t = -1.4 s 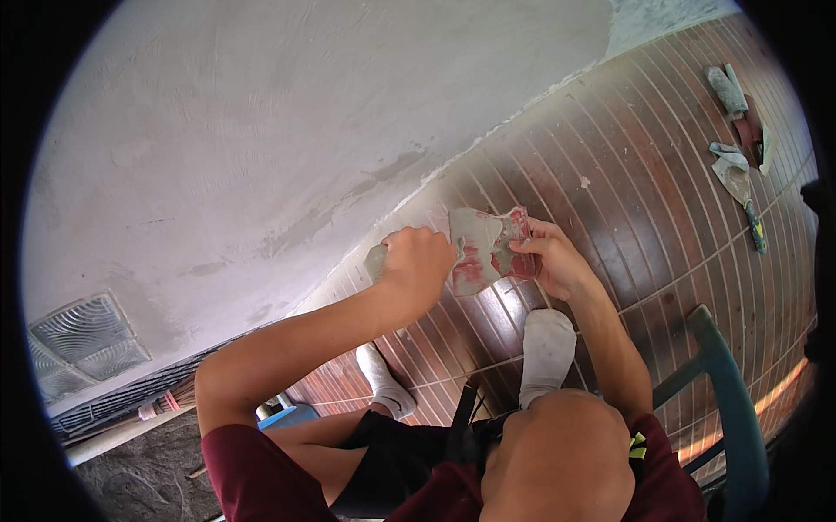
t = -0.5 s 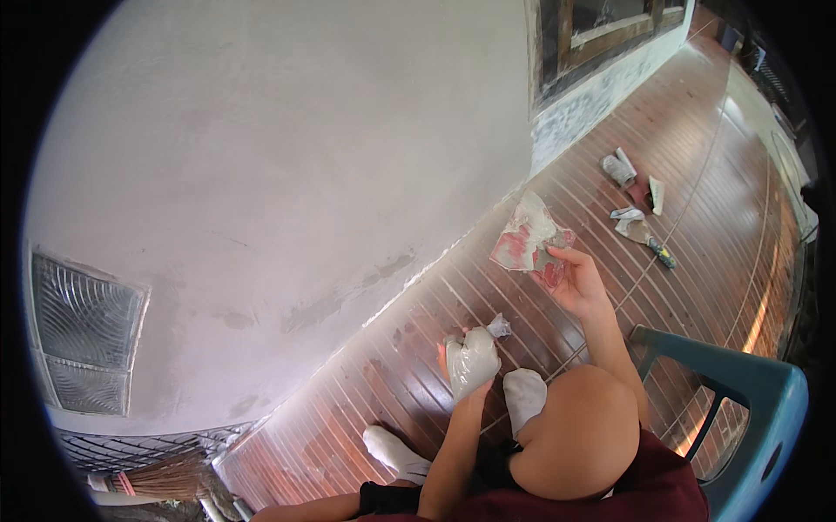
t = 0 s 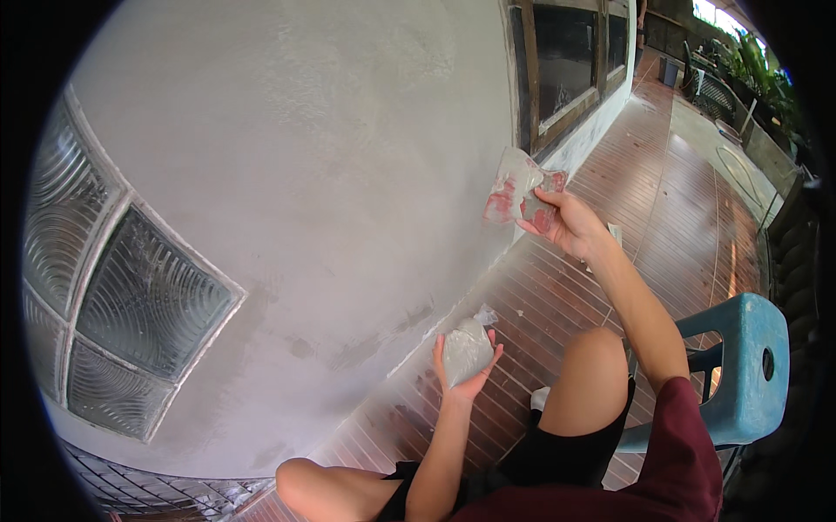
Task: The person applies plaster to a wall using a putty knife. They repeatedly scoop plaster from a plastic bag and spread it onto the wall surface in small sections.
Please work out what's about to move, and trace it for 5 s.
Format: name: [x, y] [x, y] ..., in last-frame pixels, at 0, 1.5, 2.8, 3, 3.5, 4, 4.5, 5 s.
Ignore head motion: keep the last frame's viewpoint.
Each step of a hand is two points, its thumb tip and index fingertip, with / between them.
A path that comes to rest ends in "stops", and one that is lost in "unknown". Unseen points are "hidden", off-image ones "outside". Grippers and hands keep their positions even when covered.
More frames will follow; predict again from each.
red putty knife: [521, 193] [395, 227] [383, 202] [388, 225] [386, 194] [444, 310] [408, 367] [399, 381]
plastic bag of plaster: [466, 351] [351, 419] [332, 421] [333, 412] [346, 429] [353, 413] [362, 435] [361, 445]
left hand: [437, 334]/[466, 322] [357, 409]/[364, 380] [334, 413]/[346, 381] [334, 401]/[343, 370] [349, 416]/[356, 387] [360, 385]/[372, 383] [387, 409]/[388, 416] [390, 427]/[378, 434]
right hand: [539, 189]/[528, 188] [393, 261]/[402, 223] [400, 243]/[395, 202] [388, 266]/[378, 228] [396, 229]/[384, 195] [444, 328]/[443, 300] [429, 355]/[415, 342] [419, 370]/[409, 364]

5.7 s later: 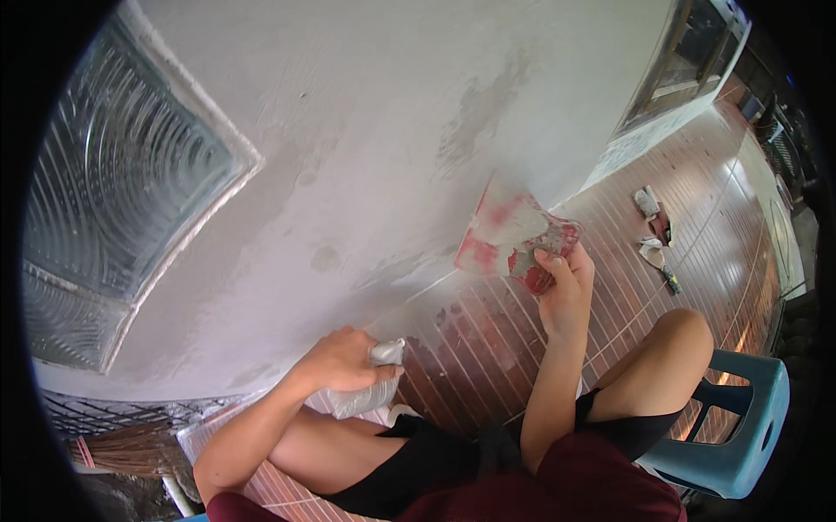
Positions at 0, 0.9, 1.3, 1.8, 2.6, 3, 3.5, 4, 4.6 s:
red putty knife: [515, 240] [475, 152] [485, 87] [506, 197] [545, 240] [481, 292] [462, 316] [456, 322] [487, 260]
plastic bag of plaster: [366, 386] [367, 376] [364, 383] [367, 385] [385, 370] [391, 369] [398, 380] [395, 384] [391, 384]
left hand: [399, 369]/[378, 364] [403, 366]/[388, 360] [402, 371]/[389, 364] [410, 376]/[392, 371] [431, 356]/[403, 360] [441, 344]/[396, 361] [450, 361]/[397, 368] [447, 365]/[394, 368] [436, 376]/[387, 369]
right hand: [542, 249]/[538, 232] [480, 180]/[471, 149] [497, 140]/[495, 94] [502, 232]/[505, 202] [548, 265]/[554, 244] [503, 282]/[490, 269] [487, 299]/[471, 291] [479, 305]/[466, 297] [518, 261]/[505, 244]

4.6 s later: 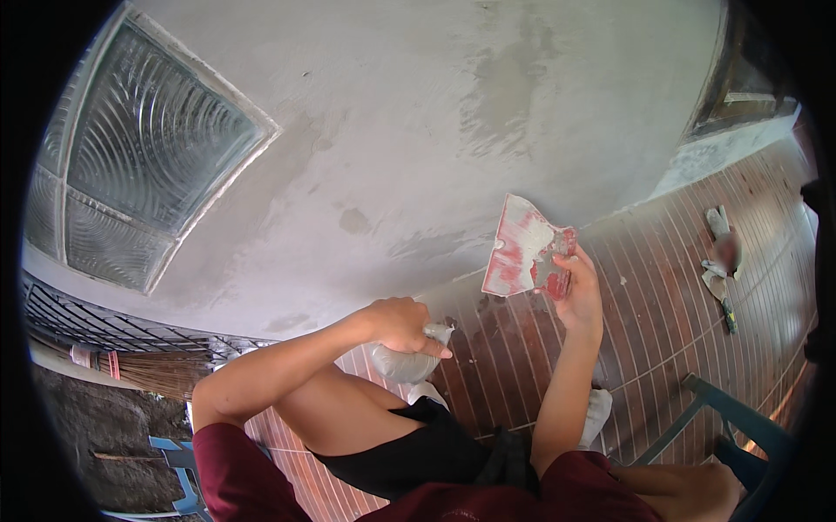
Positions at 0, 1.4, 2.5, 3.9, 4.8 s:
red putty knife: [528, 251] [515, 137] [508, 121] [601, 216] [668, 116]
plastic bag of plaster: [408, 356] [407, 359] [400, 368] [397, 373] [389, 364]
left hand: [451, 359]/[410, 342] [452, 362]/[414, 342] [442, 373]/[407, 353] [440, 378]/[407, 356] [444, 365]/[409, 344]
right hand: [560, 257]/[549, 237] [534, 126]/[539, 116] [527, 109]/[533, 92] [628, 211]/[620, 189] [654, 155]/[677, 123]

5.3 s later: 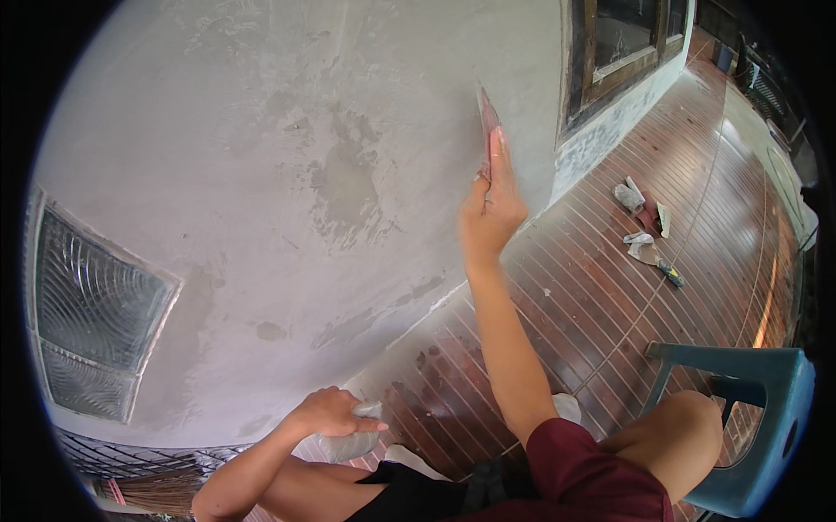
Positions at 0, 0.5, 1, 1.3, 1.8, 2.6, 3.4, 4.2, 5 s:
red putty knife: [489, 133] [501, 184] [451, 154] [502, 159] [401, 235] [395, 341] [376, 370] [371, 362] [358, 353]
left hand: [387, 429]/[357, 423] [393, 435]/[364, 427] [389, 435]/[355, 427] [407, 426]/[374, 420] [402, 418]/[372, 420] [368, 411]/[349, 428] [381, 415]/[358, 435] [379, 397]/[366, 419] [388, 388]/[385, 404]
right hand: [487, 175]/[496, 132] [492, 226]/[506, 187] [431, 193]/[442, 151] [485, 209]/[506, 167] [395, 264]/[386, 231] [413, 310]/[396, 306] [381, 342]/[384, 343] [384, 340]/[392, 340] [375, 331]/[363, 323]

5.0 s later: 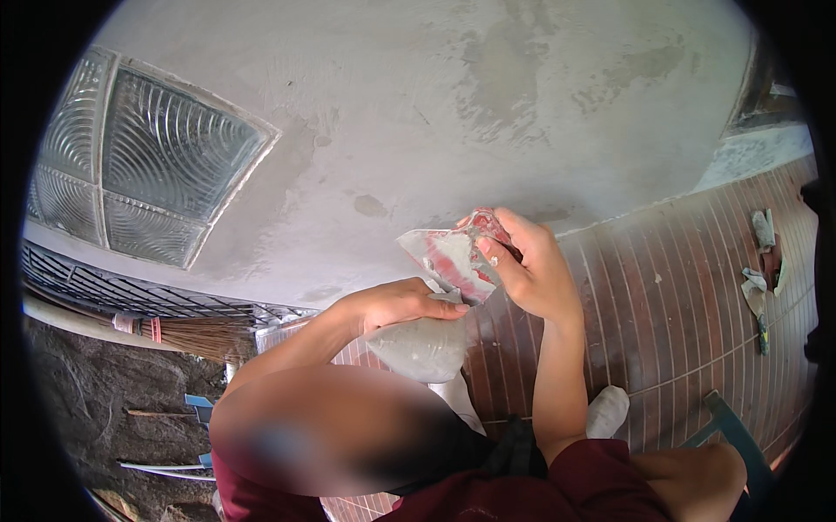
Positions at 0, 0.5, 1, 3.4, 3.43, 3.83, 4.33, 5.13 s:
red putty knife: [457, 258] [462, 258] [470, 248] [686, 153] [682, 154] [661, 115] [637, 176] [633, 175]
plastic bag of plaster: [418, 342] [411, 332] [417, 334] [406, 356] [407, 354] [400, 347] [407, 348] [410, 354]
left hand: [471, 307]/[461, 321] [463, 286]/[448, 317] [467, 300]/[449, 324] [369, 342]/[426, 313] [369, 340]/[425, 312] [367, 319]/[415, 310] [375, 326]/[424, 322] [376, 331]/[425, 324]
right hand: [484, 242]/[474, 229] [489, 243]/[489, 240] [503, 225]/[498, 223] [671, 174]/[688, 153] [666, 171]/[688, 147] [640, 144]/[664, 108] [620, 206]/[647, 174] [605, 204]/[640, 174]

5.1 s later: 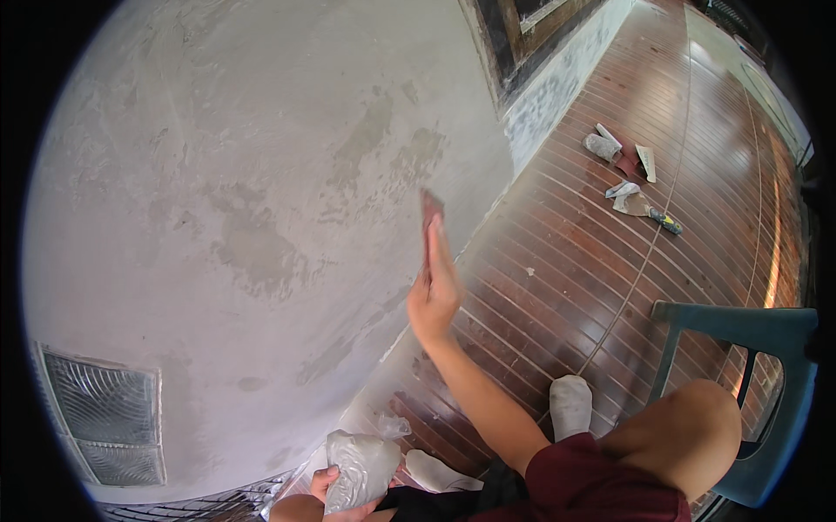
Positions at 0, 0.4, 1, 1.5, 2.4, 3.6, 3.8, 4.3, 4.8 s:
red putty knife: [430, 224] [386, 212] [400, 249] [370, 381] [356, 394] [429, 191] [396, 179] [337, 283] [403, 170]
plastic bag of plaster: [361, 470] [354, 468] [363, 468] [346, 462] [355, 457] [354, 461] [352, 460] [349, 452] [345, 463]
left hand: [322, 468]/[358, 441] [317, 467]/[345, 439] [337, 438]/[365, 431] [370, 427]/[376, 434] [368, 423]/[379, 430] [356, 430]/[365, 436] [351, 430]/[360, 435] [348, 422]/[356, 428] [343, 432]/[357, 435]
right hand: [425, 263]/[431, 221] [384, 251]/[381, 206] [423, 280]/[408, 251] [390, 363]/[361, 342] [377, 380]/[352, 368] [422, 232]/[436, 185] [395, 222]/[398, 174] [351, 315]/[332, 277] [397, 215]/[412, 159]

